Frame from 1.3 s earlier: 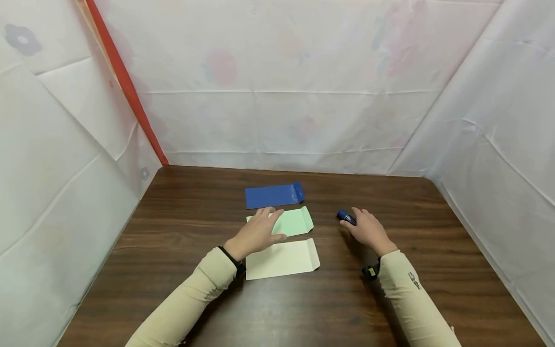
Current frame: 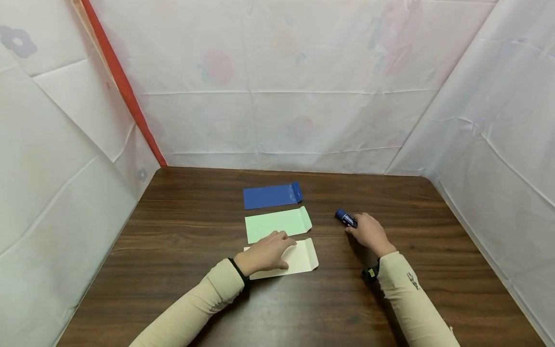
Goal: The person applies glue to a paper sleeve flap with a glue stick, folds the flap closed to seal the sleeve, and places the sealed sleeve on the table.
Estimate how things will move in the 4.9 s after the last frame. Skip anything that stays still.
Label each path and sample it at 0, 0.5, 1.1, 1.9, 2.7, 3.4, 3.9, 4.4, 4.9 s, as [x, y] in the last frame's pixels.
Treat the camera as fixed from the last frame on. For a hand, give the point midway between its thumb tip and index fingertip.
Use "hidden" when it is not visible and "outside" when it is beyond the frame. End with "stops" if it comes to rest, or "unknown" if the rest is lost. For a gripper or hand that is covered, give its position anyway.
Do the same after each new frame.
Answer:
blue and white glue stick: [349, 220] [347, 221] [346, 221] [343, 219] [340, 216] [337, 215] [331, 216] [326, 216] [325, 217]
dark blue glue stick cap: [340, 214] [339, 215] [337, 214] [334, 212] [331, 209] [327, 208] [321, 208] [315, 209] [313, 209]
left hand: [285, 258] [282, 262] [282, 264] [282, 264] [281, 263] [284, 253] [285, 241] [287, 226] [291, 219]
right hand: [344, 224] [343, 226] [340, 225] [337, 222] [334, 219] [329, 218] [323, 219] [318, 221] [316, 221]

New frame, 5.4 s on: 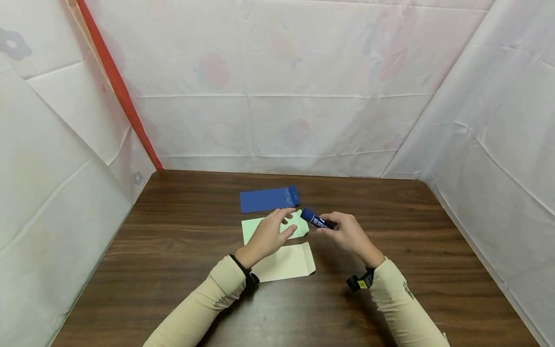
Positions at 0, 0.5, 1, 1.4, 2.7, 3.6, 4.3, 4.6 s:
blue and white glue stick: [319, 222] [315, 225] [312, 228] [311, 228] [307, 229] [307, 225] [309, 227] [311, 228]
dark blue glue stick cap: [307, 214] [302, 219] [298, 221] [296, 221] [293, 221] [293, 216] stops
right hand: [310, 228] [305, 231] [302, 232] [301, 233] stops

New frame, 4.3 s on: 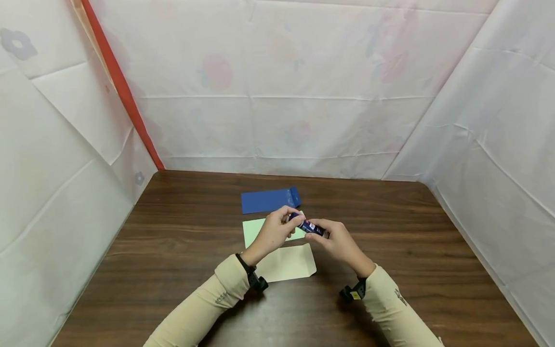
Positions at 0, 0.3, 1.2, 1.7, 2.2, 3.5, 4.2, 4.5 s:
blue and white glue stick: [310, 227] [312, 229] [308, 227] [310, 229] [310, 232] [314, 232] [320, 231] [322, 230]
right hand: [299, 230] [298, 233] [296, 229] [298, 233] [297, 238] [301, 238] [307, 235] [309, 235]

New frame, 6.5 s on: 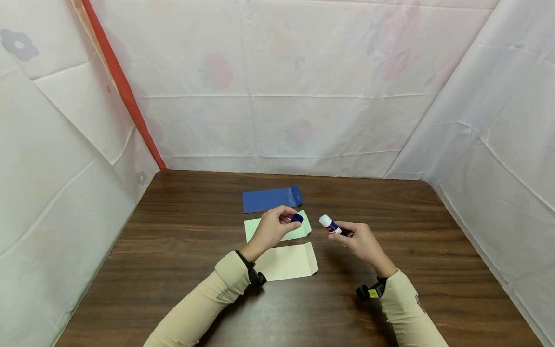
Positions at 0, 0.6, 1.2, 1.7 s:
blue and white glue stick: [334, 227] [342, 224] [349, 223] [349, 224]
dark blue glue stick cap: [297, 219] [301, 216] [304, 211] [313, 214]
left hand: [292, 221] [296, 217] [300, 211] [308, 215]
right hand: [323, 232] [332, 228] [340, 226] [339, 227]

